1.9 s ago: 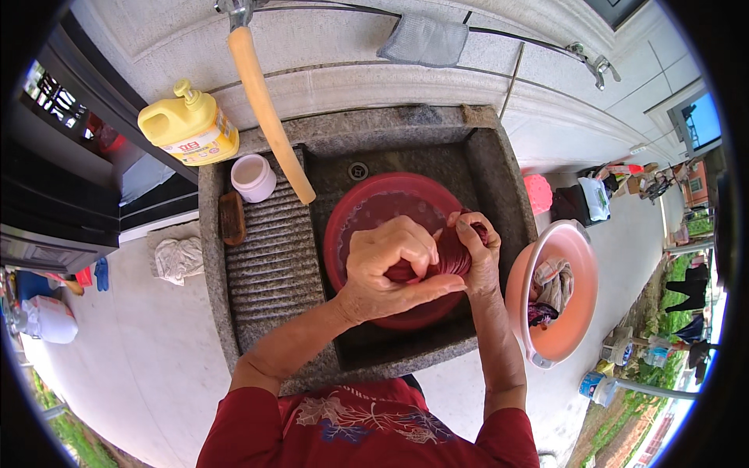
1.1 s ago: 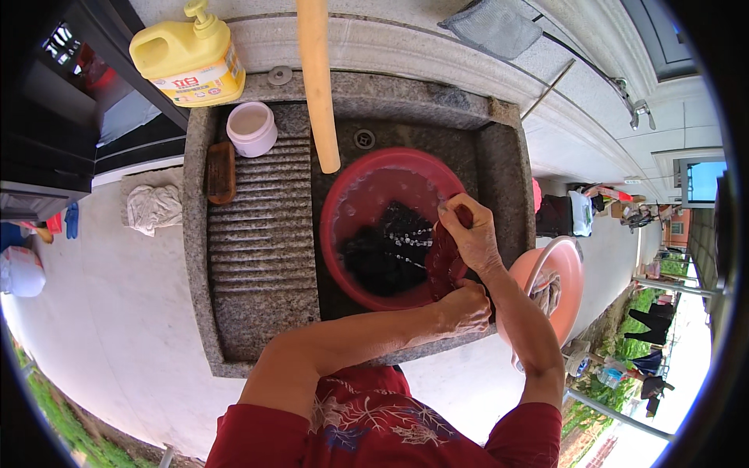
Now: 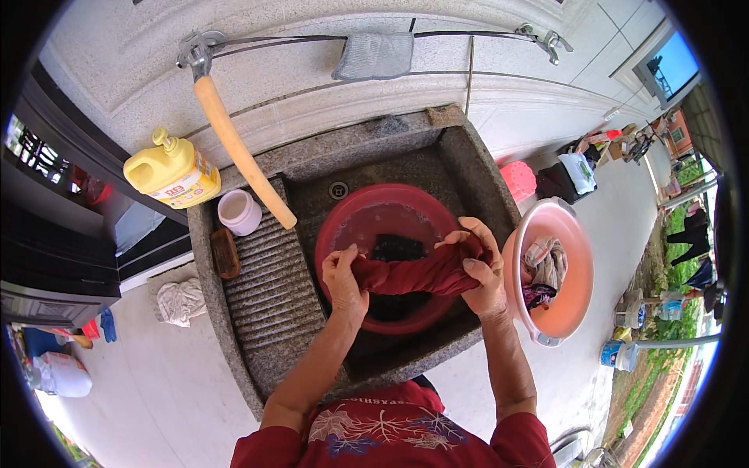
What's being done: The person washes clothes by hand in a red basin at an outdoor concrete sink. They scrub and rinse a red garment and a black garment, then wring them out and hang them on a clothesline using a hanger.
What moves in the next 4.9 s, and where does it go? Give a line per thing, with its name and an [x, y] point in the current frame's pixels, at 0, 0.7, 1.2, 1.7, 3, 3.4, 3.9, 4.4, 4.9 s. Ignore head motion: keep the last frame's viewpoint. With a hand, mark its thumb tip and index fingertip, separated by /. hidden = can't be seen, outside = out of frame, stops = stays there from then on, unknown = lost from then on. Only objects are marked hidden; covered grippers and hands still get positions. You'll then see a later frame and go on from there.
dark red garment: [415, 273] [419, 288] [670, 285] [542, 254] stops
black trousers: [398, 252] [398, 252] [398, 252] [398, 252] [371, 267] [377, 273] [394, 266] [385, 261] [393, 254]
left hand: [352, 246]/[348, 255] [387, 224]/[385, 231] [406, 262]/[398, 275] [367, 282]/[360, 278] [335, 256]/[359, 258] [367, 266]/[369, 265] [365, 252]/[351, 239] [355, 231]/[343, 233] [353, 233]/[371, 235]
right hand: [468, 263]/[464, 223] [457, 310]/[474, 280] [703, 326]/[712, 297] [550, 292]/[560, 269] [343, 296]/[354, 266] [389, 266]/[401, 258] [417, 240]/[421, 230] [388, 245]/[402, 222] [361, 255]/[364, 239]

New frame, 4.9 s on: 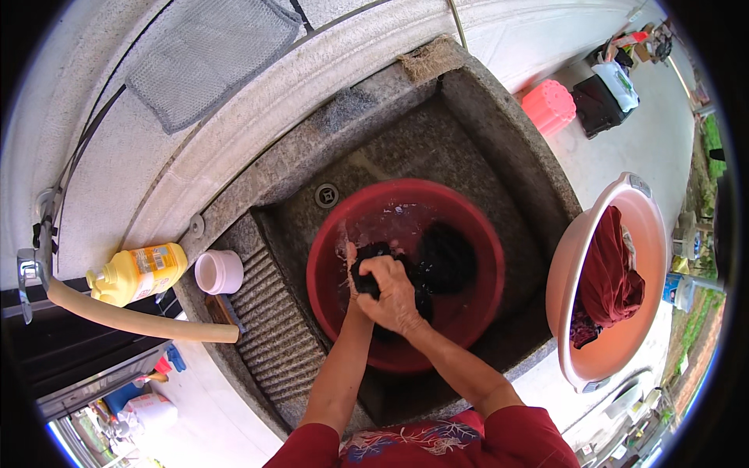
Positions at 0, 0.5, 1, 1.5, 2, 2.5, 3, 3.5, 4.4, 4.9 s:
black trousers: [407, 275] [406, 281] [416, 266] [403, 274] [417, 272] [410, 264] [408, 265] [413, 380] [397, 292] [408, 290]
left hand: [356, 252]/[380, 247] [352, 281]/[370, 271] [377, 275]/[362, 256] [331, 272]/[358, 265] [336, 271]/[359, 265] [368, 274]/[350, 257] [339, 271]/[355, 270] [232, 264]/[234, 244] [397, 362]/[374, 362] [371, 272]/[358, 258]
right hand: [363, 292]/[362, 273] [343, 312]/[357, 315] [379, 246]/[384, 226] [345, 325]/[350, 314] [337, 279]/[349, 281] [356, 259]/[360, 236] [344, 288]/[354, 284] [533, 276]/[544, 290] [417, 268]/[414, 253] [414, 239]/[412, 221]

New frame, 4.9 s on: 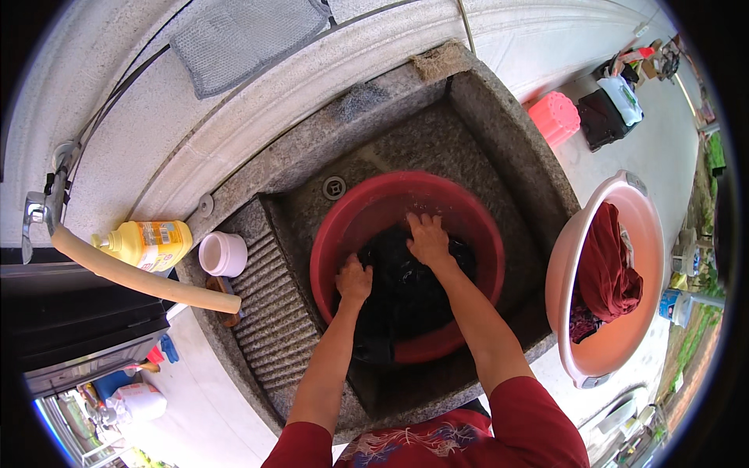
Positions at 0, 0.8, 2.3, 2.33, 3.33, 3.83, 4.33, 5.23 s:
black trousers: [406, 284] [398, 302] [406, 282] [410, 282] [415, 276] [401, 273] [419, 260] [417, 269]
left hand: [370, 266]/[357, 253] [349, 322]/[352, 303] [336, 271]/[355, 256] [338, 270]/[357, 256] [365, 264]/[370, 263] [338, 272]/[348, 261] [361, 270]/[373, 258] [335, 277]/[350, 266]
right hand: [413, 235]/[412, 217] [393, 271]/[389, 262] [348, 331]/[344, 318] [345, 329]/[345, 318] [400, 227]/[408, 227] [393, 232]/[395, 223] [350, 247]/[360, 251] [382, 242]/[386, 231]

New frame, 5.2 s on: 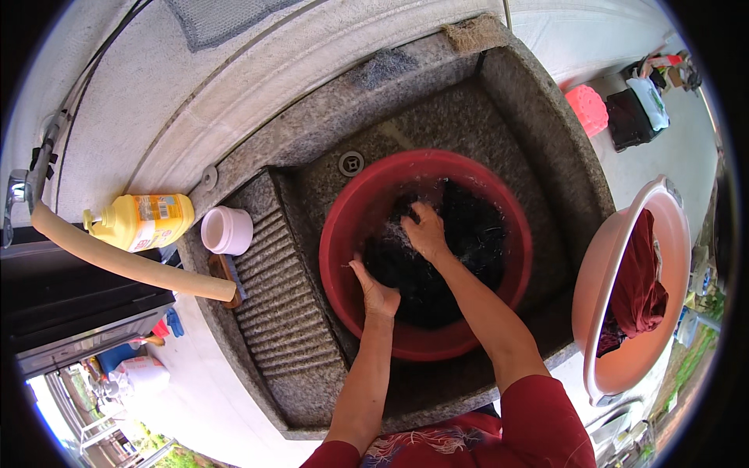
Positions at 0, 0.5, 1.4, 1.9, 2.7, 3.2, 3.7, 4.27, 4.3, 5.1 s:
black trousers: [435, 257] [430, 252] [430, 253] [418, 278] [428, 258] [409, 250] [412, 281] [407, 262] [411, 263] [423, 277]
left hand: [346, 260]/[364, 249] [371, 271]/[381, 266] [332, 258]/[359, 244] [389, 330]/[384, 309] [405, 257]/[399, 235] [362, 226]/[391, 220] [374, 239]/[393, 239] [365, 236]/[348, 227] [369, 237]/[352, 228] [358, 235]/[383, 225]
right hand: [400, 225]/[405, 214] [356, 257]/[366, 256] [371, 285]/[377, 278] [408, 254]/[412, 229] [447, 234]/[466, 210] [408, 254]/[406, 245] [379, 245]/[392, 258] [451, 237]/[458, 211] [443, 235]/[451, 209] [347, 269]/[362, 269]

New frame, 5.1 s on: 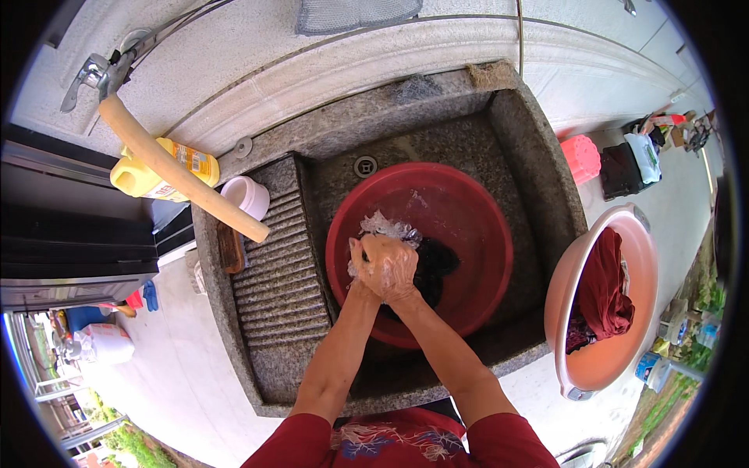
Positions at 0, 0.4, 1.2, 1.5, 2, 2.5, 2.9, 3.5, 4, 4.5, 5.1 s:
black trousers: [421, 267] [421, 275] [401, 264] [408, 266] [418, 265] [413, 280] [395, 271] [384, 285] [377, 304] [413, 426] [417, 256]
left hand: [371, 223]/[393, 219] [370, 244]/[385, 243] [371, 237]/[366, 225] [354, 234]/[365, 232] [367, 251]/[381, 246] [406, 258]/[406, 224] [388, 314]/[401, 298] [358, 324]/[355, 316] [344, 352]/[325, 342] [306, 433]/[248, 415] [398, 239]/[390, 232]
right hand: [360, 246]/[372, 249] [366, 255]/[377, 267] [422, 233]/[433, 217] [435, 223]/[447, 216] [361, 244]/[374, 255] [429, 252]/[431, 241] [414, 282]/[413, 273] [408, 308]/[409, 288] [429, 318]/[433, 305] [585, 423]/[604, 423] [428, 255]/[436, 247]

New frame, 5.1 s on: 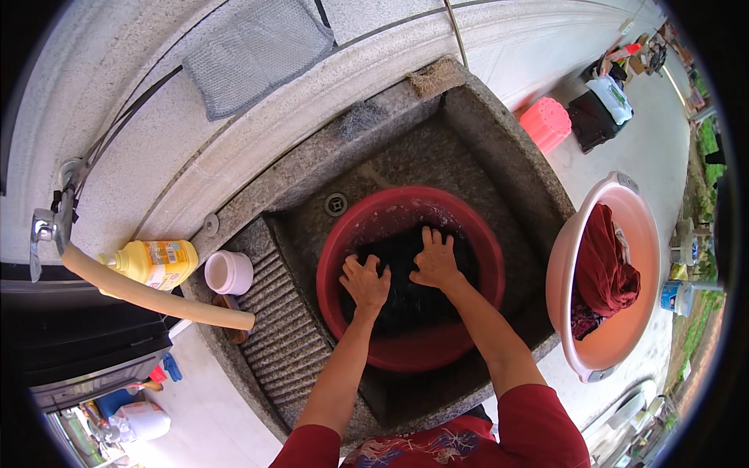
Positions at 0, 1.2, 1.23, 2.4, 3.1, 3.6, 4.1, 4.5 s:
black trousers: [407, 278] [412, 324] [411, 327] hidden [399, 301] [476, 336] [410, 337] [387, 340]
left hand: [384, 268]/[374, 264] [362, 312]/[355, 294] [361, 314]/[357, 295] [359, 360]/[347, 346] [364, 361]/[342, 337] [375, 278]/[355, 268] [403, 313]/[395, 306] [397, 340]/[382, 300]
right hand: [418, 275]/[424, 264] [448, 294]/[452, 276] [449, 299]/[451, 279] unknown

